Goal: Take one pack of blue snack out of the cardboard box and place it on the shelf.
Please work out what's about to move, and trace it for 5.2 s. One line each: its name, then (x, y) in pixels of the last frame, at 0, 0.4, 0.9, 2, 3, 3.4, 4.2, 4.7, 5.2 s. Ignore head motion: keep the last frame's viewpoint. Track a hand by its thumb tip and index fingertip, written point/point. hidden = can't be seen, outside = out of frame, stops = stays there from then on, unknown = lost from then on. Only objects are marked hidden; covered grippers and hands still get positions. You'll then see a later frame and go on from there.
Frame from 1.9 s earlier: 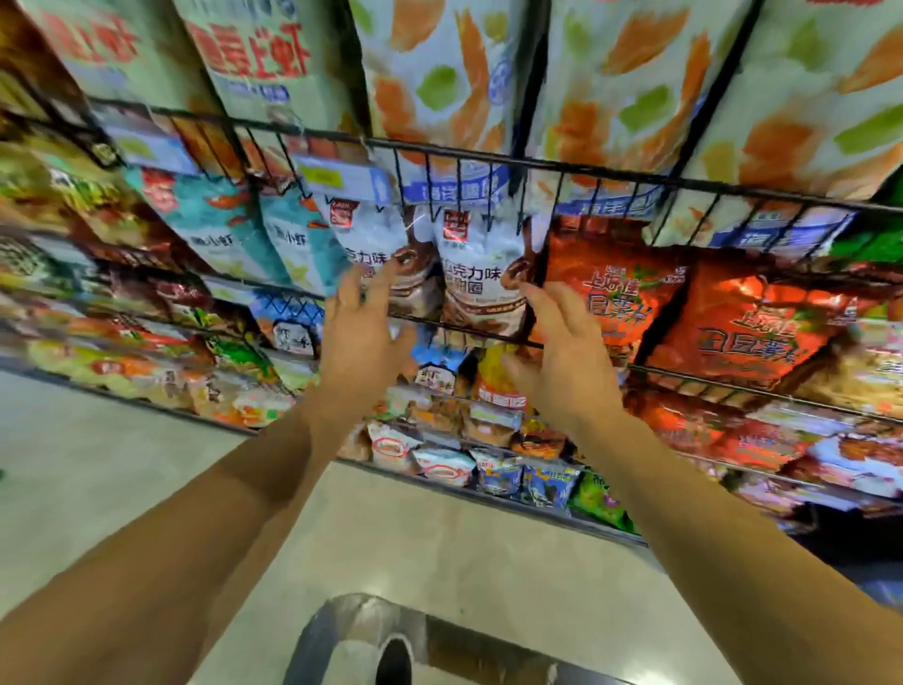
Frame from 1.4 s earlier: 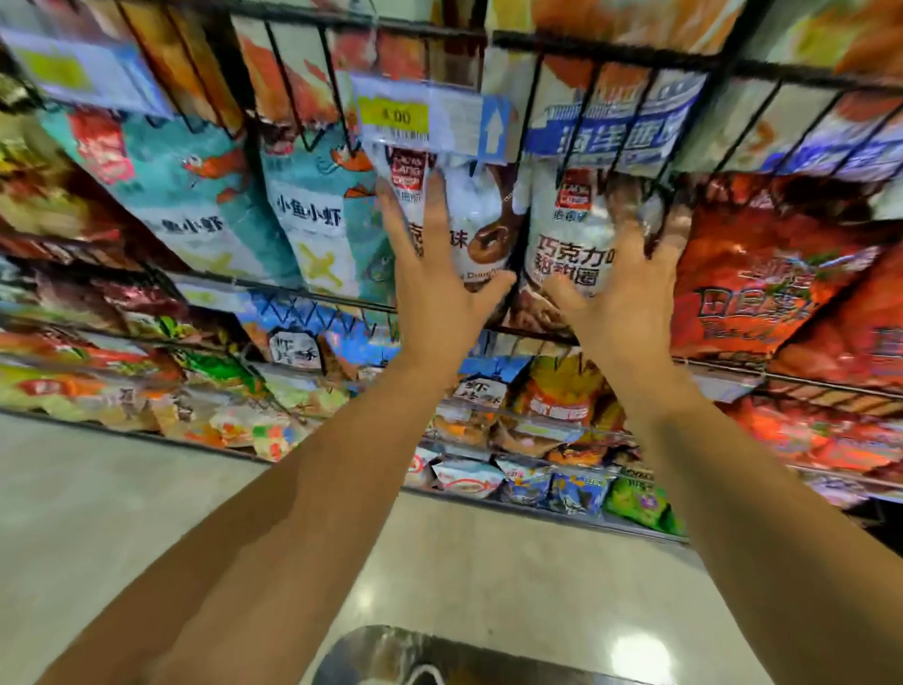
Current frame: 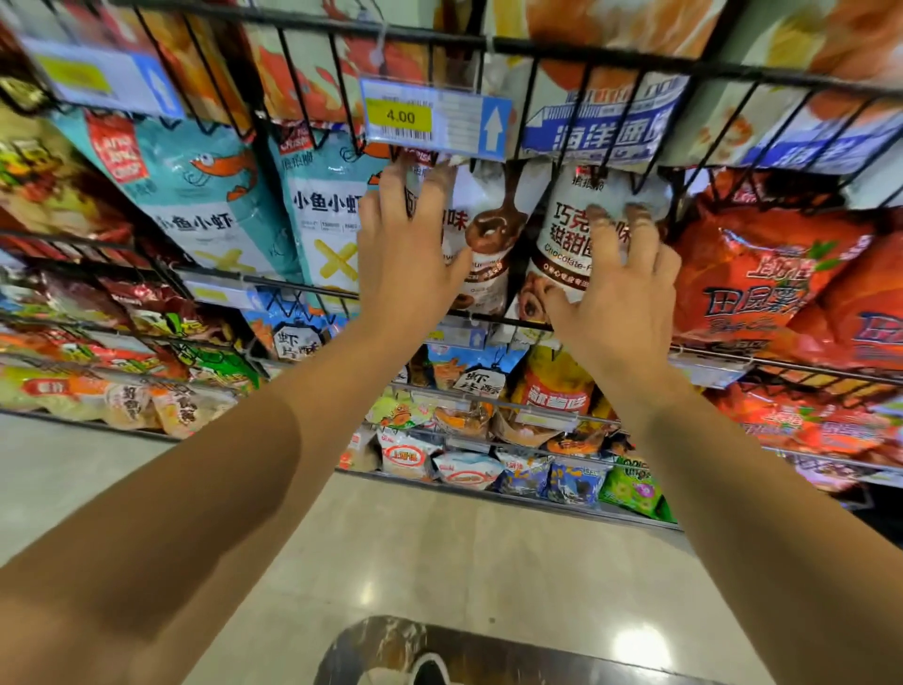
left hand: (463, 245)/(438, 175) (420, 260)/(408, 180) (265, 241)/(152, 159) (234, 250)/(215, 170) outside outside outside outside outside
right hand: (550, 283)/(599, 217) (490, 301)/(520, 231) (287, 224)/(344, 162) (280, 261)/(310, 174) outside outside outside outside outside

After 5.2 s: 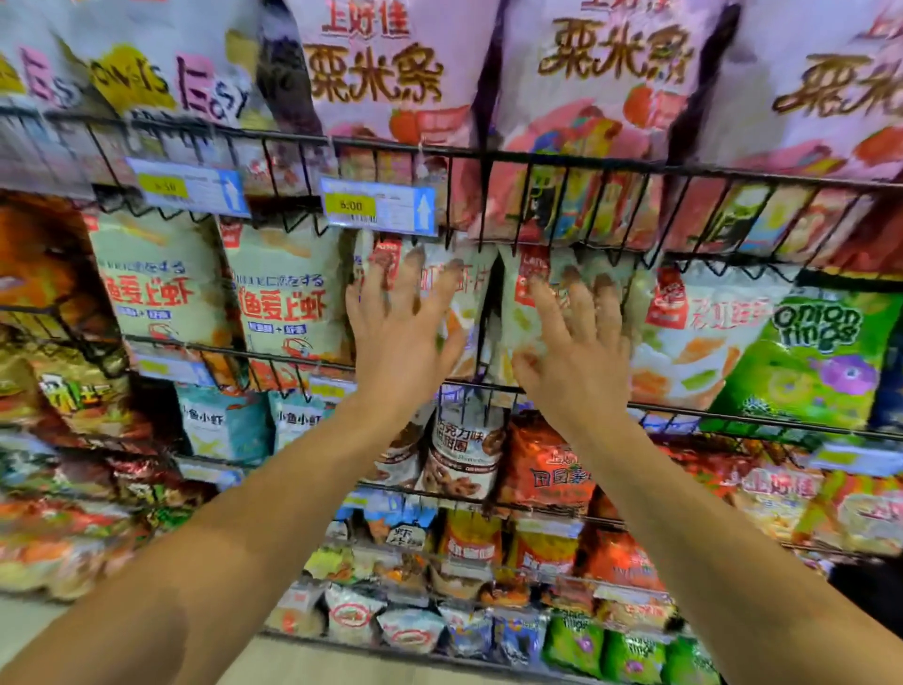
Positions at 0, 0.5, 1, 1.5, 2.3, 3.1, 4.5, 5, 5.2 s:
left hand: (456, 324)/(446, 270) (462, 306)/(439, 265) (528, 335)/(513, 276) (723, 366)/(714, 296) (711, 348)/(703, 273) (870, 406)/(850, 338) outside outside outside
right hand: (521, 356)/(539, 285) (519, 314)/(549, 306) (617, 370)/(648, 318) (803, 406)/(855, 343) (776, 382)/(807, 346) (901, 413)/outside outside outside outside

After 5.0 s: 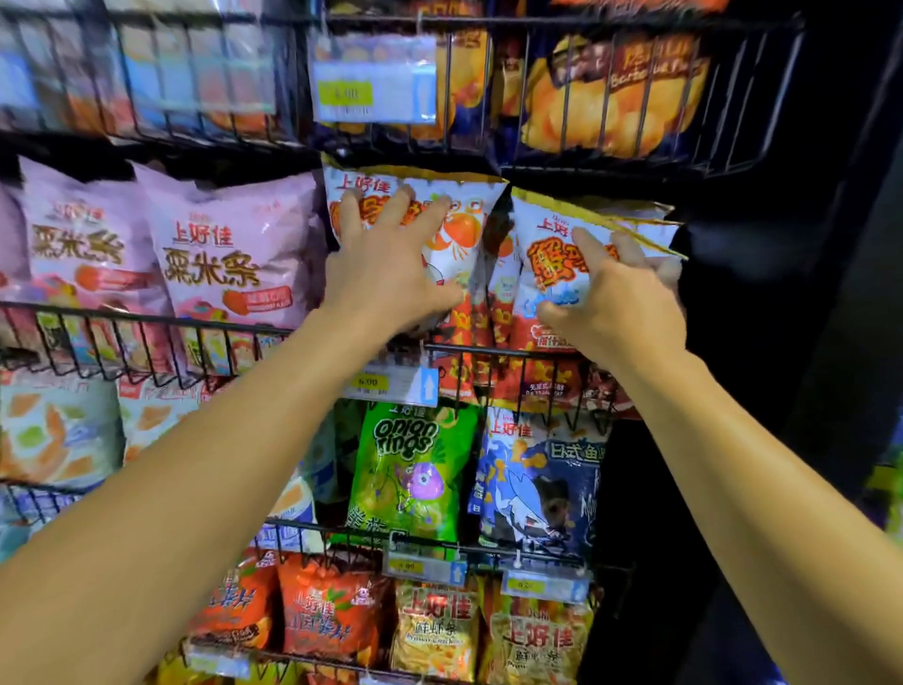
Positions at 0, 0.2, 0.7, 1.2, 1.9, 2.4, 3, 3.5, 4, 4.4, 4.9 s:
left hand: (461, 285)/(439, 194) (460, 293)/(438, 206) (420, 254)/(403, 182) (100, 256)/(103, 213) (144, 267)/(127, 188) (140, 252)/(125, 186) (107, 246)/(125, 206) outside outside outside outside
right hand: (544, 300)/(585, 224) (531, 318)/(576, 237) (531, 282)/(574, 216) (187, 293)/(226, 229) (209, 268)/(249, 200) (200, 282)/(234, 192) (177, 269)/(231, 208) outside outside outside outside

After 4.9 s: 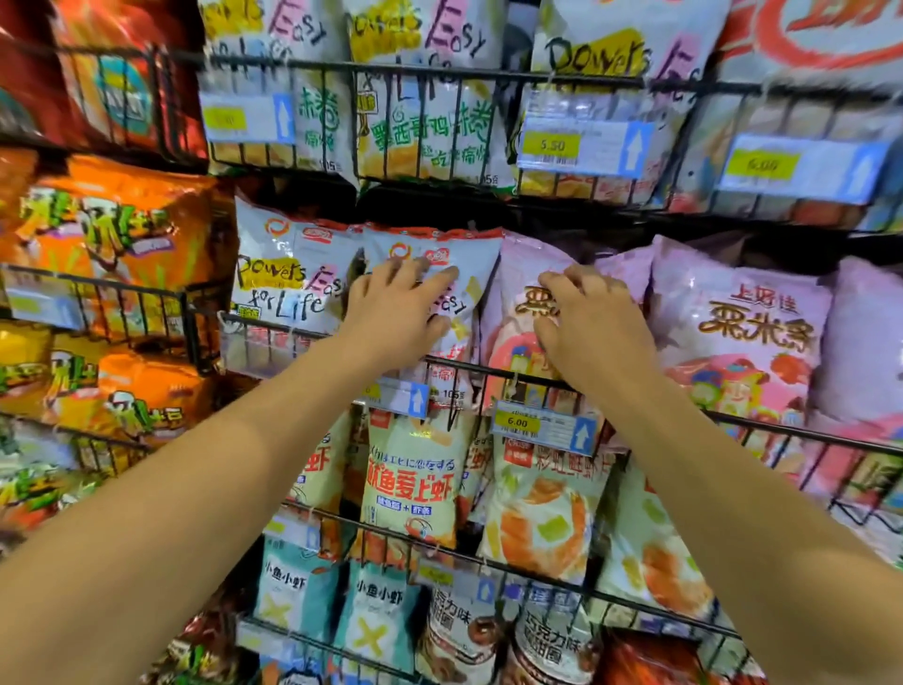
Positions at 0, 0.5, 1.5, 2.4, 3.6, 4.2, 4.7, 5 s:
white Powers snack bag with red top edge: (617, 82) (617, 82) (617, 82) (617, 82) (617, 82) (617, 82) (601, 58) (593, 32)
left hand: (445, 318)/(450, 266) (339, 276)/(334, 228) (264, 276)/(257, 214) (206, 29)/outside (400, 16)/outside (406, 3)/outside (610, 29)/outside outside
right hand: (542, 317)/(548, 274) (418, 307)/(423, 275) (338, 284)/(348, 253) (259, 32)/outside (422, 19)/outside (435, 12)/outside (648, 39)/outside (636, 14)/outside

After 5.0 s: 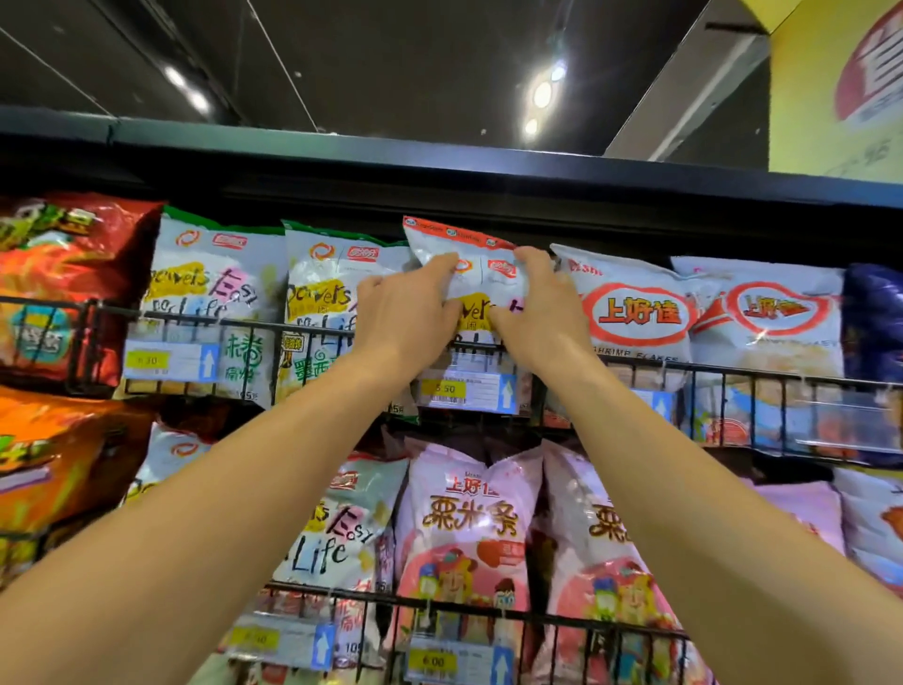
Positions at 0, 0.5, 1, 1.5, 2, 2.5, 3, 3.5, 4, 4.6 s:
left hand: (458, 291)/(451, 246) (455, 302)/(449, 251) (593, 311)/(591, 244) (618, 317)/(602, 257) (628, 322)/(607, 259) (670, 331)/(650, 277) outside/(901, 296) outside outside outside
right hand: (495, 304)/(515, 246) (494, 303)/(524, 258) (668, 319)/(704, 291) (645, 299)/(668, 259) (676, 316)/(694, 276) (737, 342)/(726, 303) outside outside outside outside

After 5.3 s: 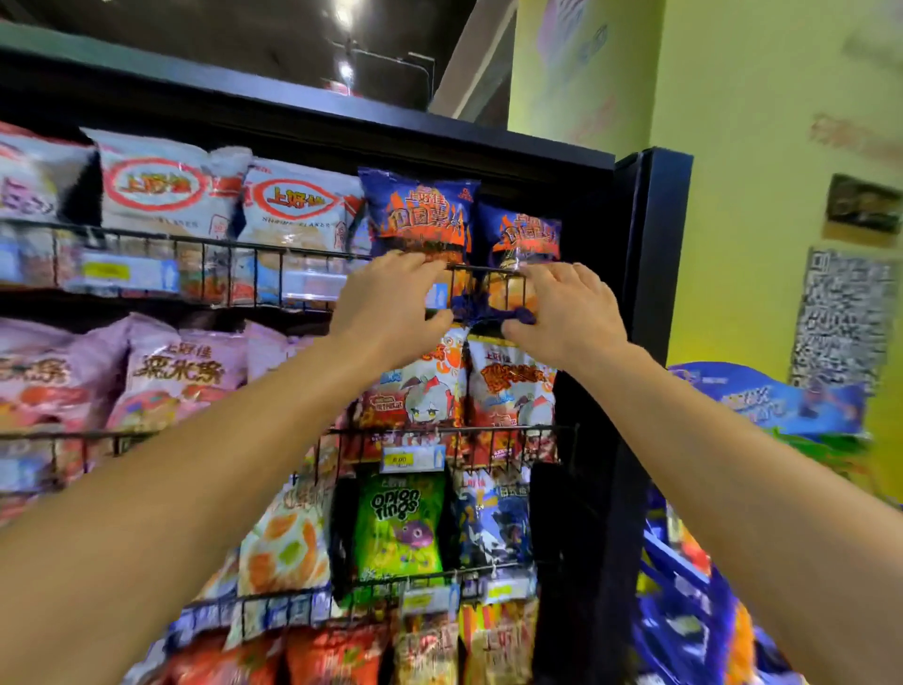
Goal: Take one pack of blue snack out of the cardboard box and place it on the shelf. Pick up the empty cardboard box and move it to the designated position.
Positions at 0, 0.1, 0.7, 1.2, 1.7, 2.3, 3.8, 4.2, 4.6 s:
left hand: (449, 306)/(439, 258) (466, 357)/(452, 306) outside outside outside outside outside outside outside
right hand: (503, 322)/(528, 265) (516, 363)/(541, 301) outside outside unknown

